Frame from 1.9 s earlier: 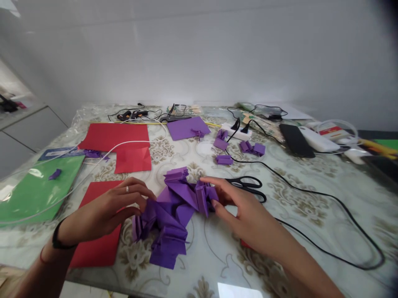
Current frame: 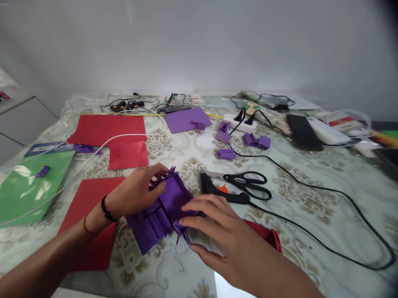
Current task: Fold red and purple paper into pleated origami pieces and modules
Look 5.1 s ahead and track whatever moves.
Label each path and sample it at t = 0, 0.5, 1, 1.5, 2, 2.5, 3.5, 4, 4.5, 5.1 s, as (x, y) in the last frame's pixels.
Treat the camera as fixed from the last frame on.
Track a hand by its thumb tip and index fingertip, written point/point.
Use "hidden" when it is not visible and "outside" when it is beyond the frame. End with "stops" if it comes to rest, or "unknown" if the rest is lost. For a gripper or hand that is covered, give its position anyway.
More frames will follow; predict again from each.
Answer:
purple and red pleated origami piece: (163, 211) (160, 214) (159, 215) (159, 215) (160, 214) (159, 215) (155, 202) (162, 196) (165, 203) (153, 209)
small red folded paper module: (266, 236) (266, 236) (266, 236) (266, 236) (266, 236) (266, 236) (257, 237) (262, 243) stops
left hand: (165, 182)/(170, 174) (163, 184)/(166, 179) (163, 185)/(166, 181) (163, 185)/(166, 181) (164, 185)/(167, 181) (164, 185)/(166, 181) (157, 172)/(157, 169) (158, 215)/(165, 176) (142, 190)/(159, 201) (138, 168)/(155, 163)
right hand: (194, 242)/(178, 227) (190, 244)/(177, 228) (187, 239)/(176, 225) (187, 237)/(176, 223) (187, 237)/(177, 223) (195, 228)/(184, 214) (254, 241)/(243, 221) (198, 222)/(179, 202) (198, 202)/(196, 178) (196, 201)/(186, 202)

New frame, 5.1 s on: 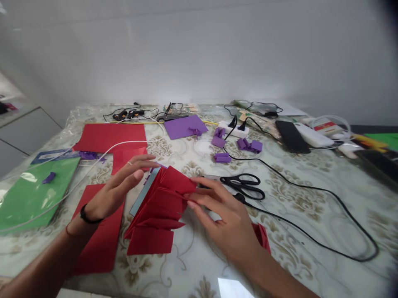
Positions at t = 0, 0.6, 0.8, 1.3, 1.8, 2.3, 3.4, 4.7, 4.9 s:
purple and red pleated origami piece: (157, 209) (152, 210) (153, 213) (132, 244) (169, 289) (177, 275) (163, 206) (170, 199) (168, 203)
black hot glue gun: (208, 184) (208, 184) (208, 184) (208, 184) (208, 184) (208, 184) (209, 195) (276, 172) (282, 176)
left hand: (143, 171)/(157, 167) (148, 182)/(151, 173) (153, 192)/(153, 173) (140, 205)/(138, 185) (144, 227)/(140, 219) (136, 234)/(134, 234) (144, 174)/(144, 175) (167, 205)/(168, 178) (154, 190)/(152, 163)
right hand: (194, 201)/(186, 202) (176, 225)/(166, 209) (173, 232)/(164, 209) (170, 273)/(146, 238) (174, 281)/(160, 224) (190, 218)/(169, 202) (210, 203)/(203, 196) (290, 182)/(283, 172) (249, 184)/(239, 165)

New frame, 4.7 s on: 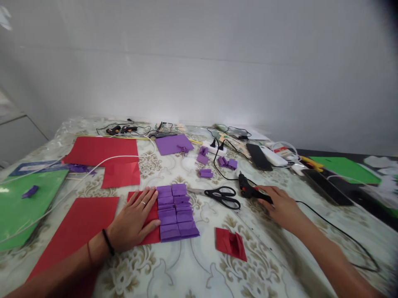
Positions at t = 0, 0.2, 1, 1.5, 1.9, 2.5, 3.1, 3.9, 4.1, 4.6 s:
purple and red pleated origami piece: (161, 214) (160, 218) (160, 208) (162, 215) (162, 221) (159, 219) (158, 224) (165, 242) (162, 240) (173, 205)
left hand: (158, 221)/(160, 194) (147, 205)/(148, 179) (158, 225)/(172, 208) (156, 238)/(172, 222) (159, 244)/(170, 222) (167, 238)/(173, 214) (162, 239)/(159, 207) (141, 229)/(135, 203) (140, 226)/(140, 214) (132, 199)/(140, 182)
right hand: (263, 199)/(257, 190) (229, 200)/(221, 183) (186, 224)/(179, 204) (186, 253)/(177, 229) (186, 261)/(177, 232) (189, 257)/(179, 233) (188, 220)/(182, 204) (185, 203)/(181, 201) (186, 215)/(181, 206) (198, 197)/(197, 183)

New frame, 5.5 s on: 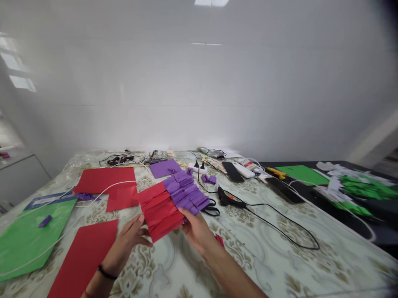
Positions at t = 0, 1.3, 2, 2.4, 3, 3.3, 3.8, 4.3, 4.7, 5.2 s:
purple and red pleated origami piece: (172, 203) (148, 150) (140, 164) stops
small red folded paper module: (220, 241) hidden (214, 246) (197, 240) (161, 243) (173, 209) (171, 179) stops
red rectangular paper sheet: (86, 257) (86, 257) (86, 257) (86, 257) (86, 257) (86, 257) (103, 261) (144, 256) (163, 289) (163, 213)
left hand: (144, 216)/(150, 217) (112, 259)/(120, 232) (127, 248)/(135, 222) (145, 244)/(154, 230) (162, 235)/(162, 238) (126, 224)/(126, 215) (104, 245)/(98, 227) outside/(148, 255) outside (148, 204)/(146, 210)
right hand: (178, 207)/(179, 203) (143, 150)/(143, 150) (215, 244)/(206, 227) (201, 244)/(193, 230) (164, 237)/(161, 230) (173, 203)/(174, 205) (158, 211)/(155, 208) (160, 286)/(154, 246) outside/(174, 295) (179, 205)/(182, 212)

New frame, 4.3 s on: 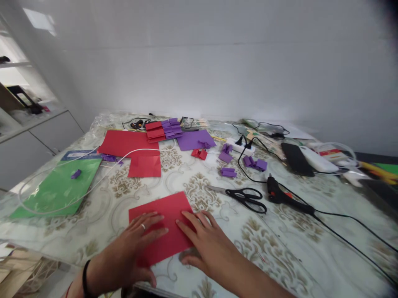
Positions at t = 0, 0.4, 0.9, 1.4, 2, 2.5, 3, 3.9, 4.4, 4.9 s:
red rectangular paper sheet: (163, 228) (182, 267) (191, 195) (194, 210) (199, 219) (193, 203) (195, 192) (203, 211) stops
left hand: (156, 281)/(168, 231) (152, 283)/(168, 287) (172, 180)/(168, 185) (181, 201)/(175, 210) (170, 195)/(179, 192) (181, 218)/(185, 200) (178, 202)/(178, 188) (193, 214)/(183, 214) (202, 216)/(195, 226) (199, 208)/(185, 219)
right hand: (178, 262)/(175, 222) outside/(193, 279) (215, 191)/(215, 197) (220, 195)/(217, 199) (223, 215)/(219, 208) (220, 216)/(219, 215) (215, 202)/(214, 200) (216, 202)/(215, 195) (212, 206)/(209, 215) (238, 185)/(226, 187)

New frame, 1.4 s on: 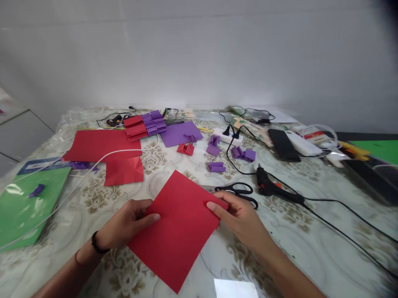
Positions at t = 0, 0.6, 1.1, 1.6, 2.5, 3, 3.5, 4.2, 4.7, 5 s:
red rectangular paper sheet: (177, 226) (179, 245) (173, 222) (176, 206) (187, 227) (188, 234) (188, 230) (182, 223) stops
left hand: (162, 216)/(157, 225) (147, 212)/(157, 206) (159, 244)/(164, 217) (158, 218)/(157, 201) (177, 229)/(166, 230) (187, 231)/(180, 242) (183, 221)/(169, 235) (178, 216)/(161, 226) (178, 217)/(162, 226) (179, 218)/(164, 228)
right hand: (206, 203)/(204, 204) (209, 231)/(204, 225) (206, 232)/(205, 232) (200, 214)/(199, 209) (202, 212)/(201, 201) (197, 221)/(195, 227) (225, 191)/(212, 190) unknown

